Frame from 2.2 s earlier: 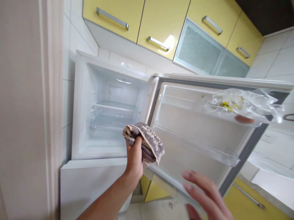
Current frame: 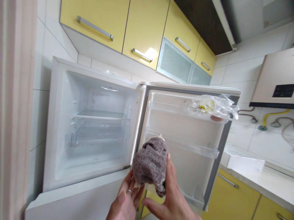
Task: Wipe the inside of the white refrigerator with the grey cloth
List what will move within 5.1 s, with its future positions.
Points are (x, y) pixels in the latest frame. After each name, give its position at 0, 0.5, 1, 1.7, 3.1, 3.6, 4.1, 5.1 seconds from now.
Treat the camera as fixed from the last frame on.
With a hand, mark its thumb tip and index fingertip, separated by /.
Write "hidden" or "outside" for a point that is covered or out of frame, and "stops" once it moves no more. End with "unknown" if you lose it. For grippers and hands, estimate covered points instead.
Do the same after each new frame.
grey patterned cloth: (150, 164) (165, 139) (192, 97) (151, 97) (186, 107) (153, 96) (157, 95) (134, 120)
left hand: (121, 190)/(134, 171) (145, 192)/(159, 155) (163, 147)/(164, 133) (166, 140)/(162, 138) (166, 140)/(163, 137) (166, 140)/(162, 138) (166, 140)/(162, 138) (164, 139)/(165, 129)
right hand: (147, 195)/(167, 157) (162, 151)/(168, 137) (189, 111)/(196, 93) (150, 105)/(150, 96) (176, 102)/(181, 102) (155, 96)/(153, 91) (160, 94)/(158, 85) (137, 123)/(136, 120)

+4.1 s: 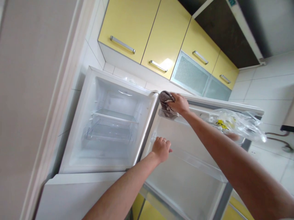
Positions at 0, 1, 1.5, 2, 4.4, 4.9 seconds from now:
grey patterned cloth: (167, 104) (143, 125) (132, 143) (119, 157) hidden (89, 151)
left hand: (171, 150)/(167, 147) (169, 148)/(172, 139) outside/(152, 193) outside (81, 135)/(72, 133) (81, 134)/(73, 133)
right hand: (170, 103)/(170, 95) (145, 128)/(145, 125) (134, 143)/(131, 136) (123, 153)/(124, 147) unknown

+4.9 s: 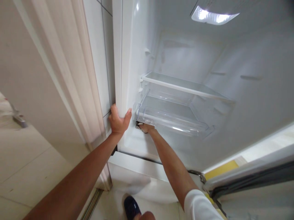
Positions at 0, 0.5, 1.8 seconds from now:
grey patterned cloth: (141, 125) (145, 139) (150, 146)
right hand: (137, 125)/(139, 122) (146, 147)/(149, 137) (154, 155)/(155, 143)

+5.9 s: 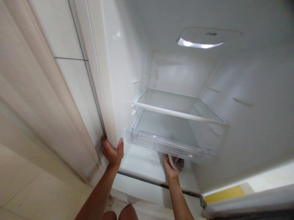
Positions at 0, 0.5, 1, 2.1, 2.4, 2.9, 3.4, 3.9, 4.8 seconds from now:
grey patterned cloth: (175, 162) (155, 178) (167, 176) (167, 182) (171, 187) (148, 192) outside outside outside
left hand: (121, 138)/(111, 139) (122, 138)/(114, 140) (118, 188)/(123, 193) outside/(161, 188) outside/(160, 189) outside/(132, 185) outside/(129, 212) outside outside
right hand: (181, 154)/(176, 151) (164, 177)/(157, 171) (168, 181)/(167, 174) (167, 203)/(164, 178) (165, 216)/(168, 184) outside/(154, 192) outside outside outside

